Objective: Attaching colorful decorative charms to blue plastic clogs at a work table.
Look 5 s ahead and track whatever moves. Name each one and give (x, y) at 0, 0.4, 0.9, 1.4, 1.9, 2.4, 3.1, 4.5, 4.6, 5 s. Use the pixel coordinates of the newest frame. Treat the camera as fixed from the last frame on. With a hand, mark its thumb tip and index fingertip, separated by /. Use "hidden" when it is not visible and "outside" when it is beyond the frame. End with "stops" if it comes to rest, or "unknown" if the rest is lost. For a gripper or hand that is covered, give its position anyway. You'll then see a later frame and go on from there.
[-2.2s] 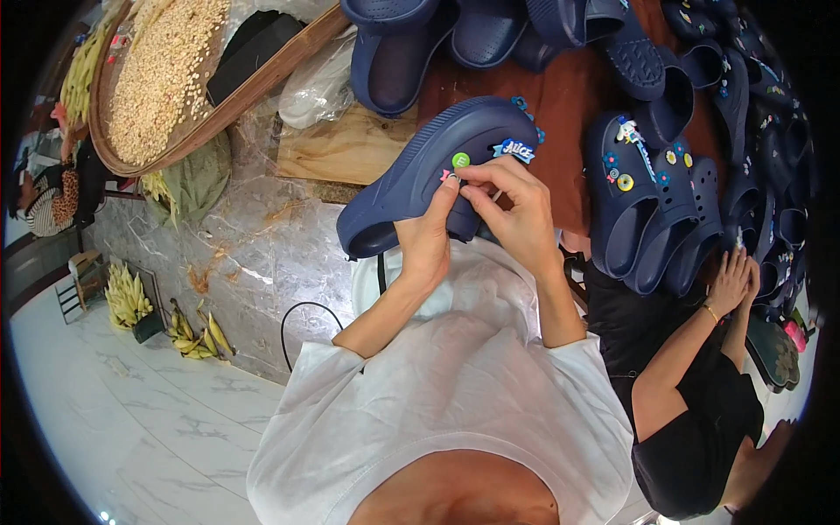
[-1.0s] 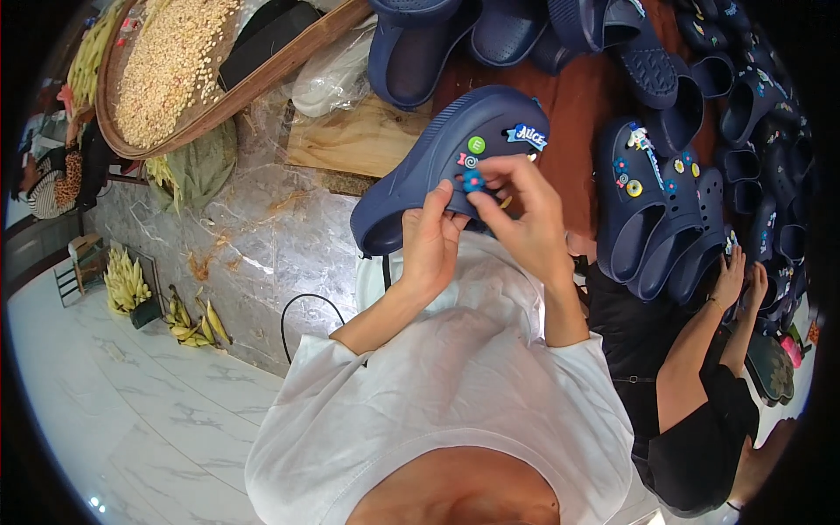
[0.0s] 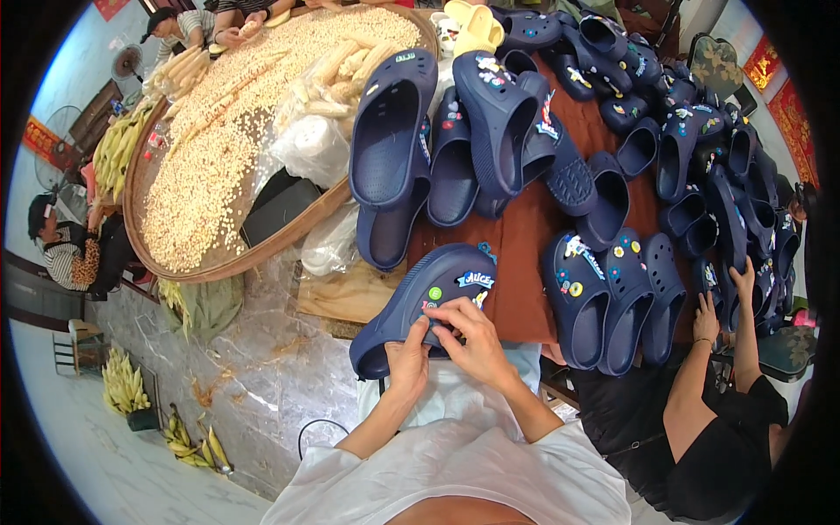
navy clog with Alice charm: (423, 304) (430, 294) (465, 246) (496, 127) (508, 34) (501, 53) stops
blue flower charm with pink center: (422, 312) (413, 308) (426, 258) (462, 99) hidden hidden hidden hidden hidden hidden
small navy clog: hidden hidden hidden hidden hidden hidden hidden (506, 251) (476, 285) (463, 325)
white rabbit charm: hidden hidden hidden hidden hidden hidden hidden (515, 187) (480, 226) (484, 278)
pale blue heart charm: hidden hidden hidden hidden hidden hidden hidden (548, 250) (518, 277) (496, 329)
yellow round charm: hidden hidden hidden hidden hidden hidden hidden (547, 229) (514, 258) (498, 316)
pale blue mouse-shaped charm: hidden hidden hidden hidden hidden hidden hidden (492, 258) (464, 290) (454, 323)
blue flower charm: hidden hidden hidden hidden hidden hidden hidden (536, 204) (502, 237) (495, 294)
red round charm: hidden hidden hidden hidden hidden hidden hidden (495, 218) (463, 256) (463, 295)
pink and white lollipop charm: hidden hidden hidden hidden hidden hidden hidden (498, 237) (470, 272) (463, 310)
left hand: (423, 318)/(416, 305) (409, 306)/(409, 295) (412, 259)/(432, 253) (440, 270)/(452, 245) (463, 270)/(470, 259) (461, 281)/(468, 271) (454, 298)/(464, 287) (414, 297)/(407, 271) (428, 320)/(401, 271) (450, 355)/(433, 298)
right hand: (439, 329)/(430, 310) (477, 323)/(480, 313) (437, 346)/(458, 301) (511, 210)/(510, 181) (516, 27)/(503, 47) (544, 66)/(539, 72) (604, 54)/(634, 66) (503, 343)/(507, 318) (488, 370)/(491, 342) (463, 386)/(467, 365)

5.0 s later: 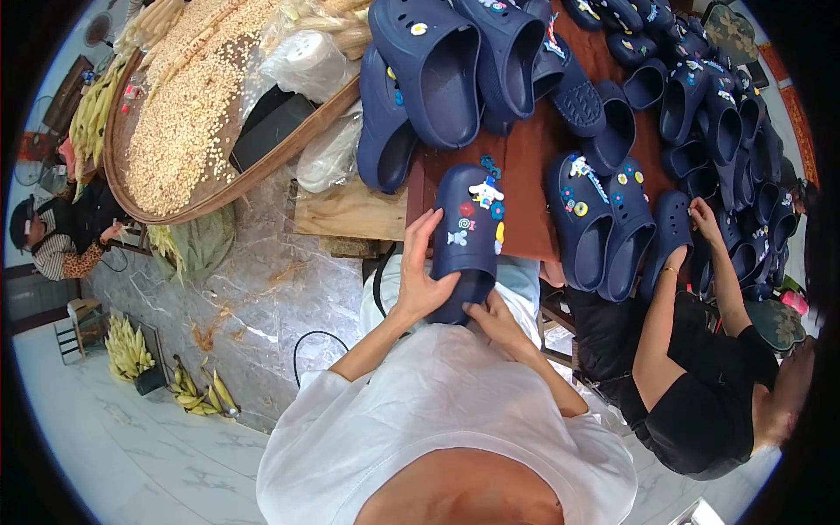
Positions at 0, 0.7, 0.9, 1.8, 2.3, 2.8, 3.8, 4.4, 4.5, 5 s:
small navy clog: (466, 240) (448, 222) (448, 221) (445, 223) (448, 220) (447, 225) stops
white rabbit charm: (486, 193) (461, 166) (462, 168) (471, 165) (496, 159) stops
pale blue heart charm: (497, 245) (473, 215) (474, 216) (478, 218) (476, 216) hidden hidden hidden hidden hidden
yellow round charm: (500, 232) (477, 204) (478, 205) (481, 210) (481, 206) (477, 209) (475, 204) stops
pale blue mouse-shaped charm: (457, 238) (431, 197) (432, 197) (433, 198) (433, 198) (431, 200) hidden hidden hidden hidden
blue flower charm: (496, 210) (473, 183) (475, 185) (476, 186) (477, 187) (474, 187) (473, 185) hidden hidden hidden
red round charm: (466, 209) (442, 178) (443, 178) (446, 180) (446, 179) (445, 181) (444, 181) (443, 178) hidden hidden
pink and white lollipop charm: (466, 224) (440, 188) (441, 187) (444, 190) (443, 189) (441, 190) hidden hidden hidden hidden
left hand: (455, 270)/(437, 210) (423, 239)/(413, 203) (436, 267)/(437, 240) (451, 206)/(459, 180) (444, 206)/(460, 197) (443, 201)/(417, 195) (439, 186)/(432, 183) (435, 177)/(426, 175) (443, 179)/(428, 175) (450, 176)/(426, 172)
right hand: (466, 304)/(469, 282) (480, 249)/(486, 235) (499, 217)/(498, 209) (452, 161)/(472, 158) (480, 150)/(493, 152) (460, 212)/(492, 200) (479, 190)/(490, 193) (462, 176)/(490, 168) (464, 172)/(490, 164) (494, 162)/(500, 167)

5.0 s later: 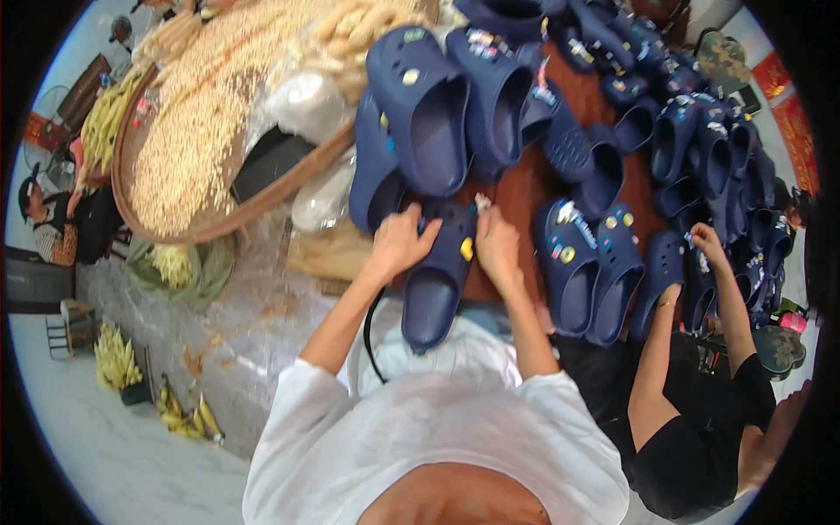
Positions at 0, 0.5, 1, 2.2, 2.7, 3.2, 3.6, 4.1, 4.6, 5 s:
yellow round charm: (467, 248) (468, 247) hidden (492, 225) stops
left hand: (440, 224)/(417, 219) (441, 225)/(415, 224) (434, 221)/(421, 222) (445, 223)/(441, 225) (470, 219)/(462, 232) (435, 232)/(426, 224) (432, 248)/(406, 252) (420, 236)/(412, 247) (427, 240)/(414, 249) (440, 233)/(427, 246)
right hand: (484, 210)/(490, 215) (461, 241)/(482, 245) (466, 241)/(477, 241) (458, 249)/(460, 227) (468, 234)/(470, 217) (493, 216)/(494, 206) (453, 258)/(461, 247) (452, 263)/(453, 253) (457, 266)/(455, 254) (455, 261)/(456, 245)

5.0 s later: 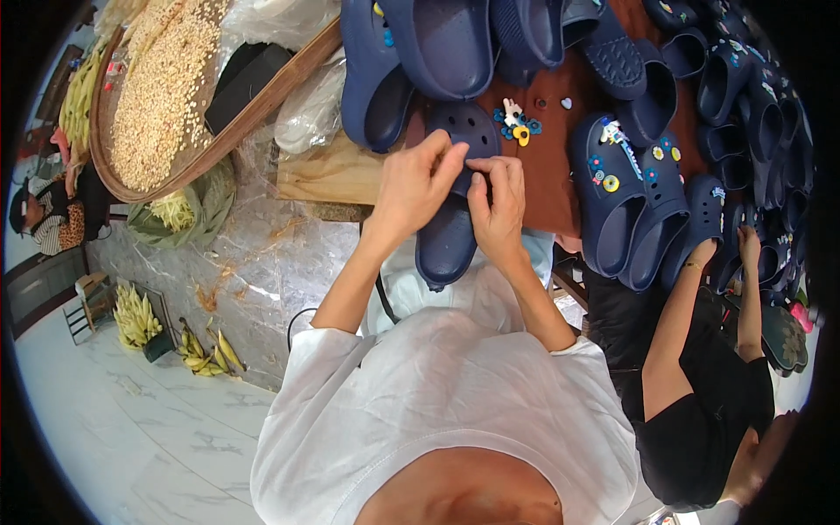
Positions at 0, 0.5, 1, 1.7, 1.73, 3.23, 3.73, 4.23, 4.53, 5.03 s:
navy clog with treaded sole: (616, 58) (616, 58) (616, 58) (615, 35) (620, 33) (644, 27) (647, 45) stops
navy clog: (648, 96) (648, 96) (648, 96) (648, 96) (648, 96) (648, 96) (651, 79) (655, 82) (675, 76) outside
left hand: (457, 147)/(441, 163) (465, 152)/(463, 150) (459, 209)/(449, 166) (424, 194)/(420, 151) stops
right hand: (475, 180)/(477, 161) (475, 159)/(483, 134) (577, 101)/(608, 88) (604, 60)/(635, 68) (606, 56)/(637, 64) (582, 72)/(612, 41) (622, 95)/(645, 86) (634, 82)/(653, 81) (660, 86)/(677, 91) (583, 55)/(608, 31)

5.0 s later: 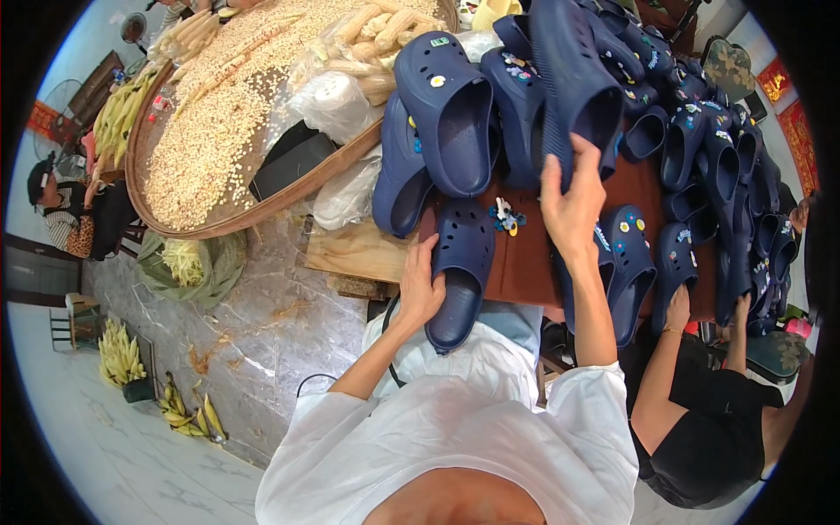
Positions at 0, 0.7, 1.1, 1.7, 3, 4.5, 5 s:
small navy clog: (461, 272) (458, 271) (460, 273) (458, 268) hidden (447, 297) (444, 296)
pale blue heart charm: (545, 199) (545, 199) (545, 199) hidden (485, 245) (468, 266) (466, 261)
navy clog: (575, 79) (491, 50) (522, 103) (522, 103) (522, 103) (522, 103) hidden
left hand: (437, 274)/(434, 236) (433, 271)/(434, 235) (437, 288)/(435, 254) (454, 276)/(459, 260) unknown
right hand: (553, 157)/(571, 136) (510, 81)/(521, 64) (526, 221)/(525, 209) (523, 212)/(527, 195) (486, 248)/(487, 239) (466, 268)/(472, 239) (481, 256)/(483, 238)

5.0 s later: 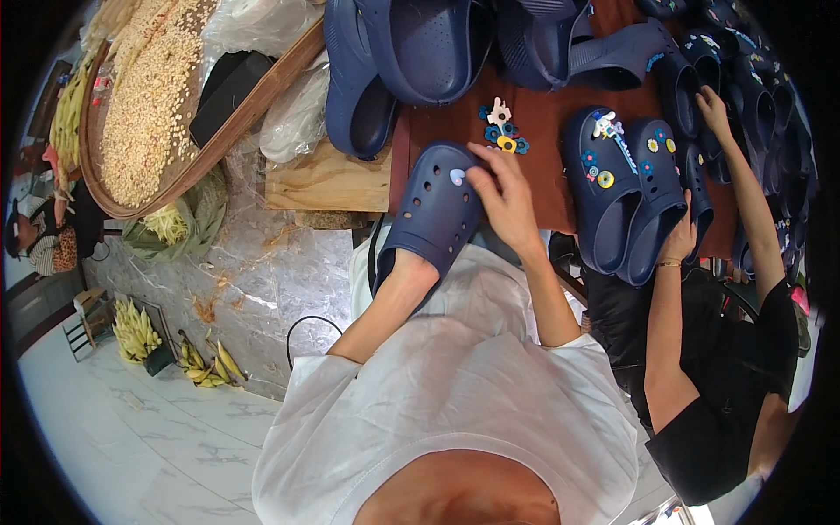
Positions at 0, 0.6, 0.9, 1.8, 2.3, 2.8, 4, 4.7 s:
pale blue mouse-shaped charm: (494, 152) (493, 153) (493, 154) (471, 186) (472, 190) (468, 183) hidden hidden
blue flower charm: (492, 133) (492, 133) (492, 133) (492, 133) (492, 133) (492, 133) (465, 172) (469, 187)
right hand: (475, 171)/(477, 147) (464, 173)/(472, 145) (498, 159)/(504, 147) (477, 187)/(475, 177) (477, 188)/(484, 181) (490, 172)/(493, 165) (471, 172)/(473, 156) (472, 186)/(469, 144)

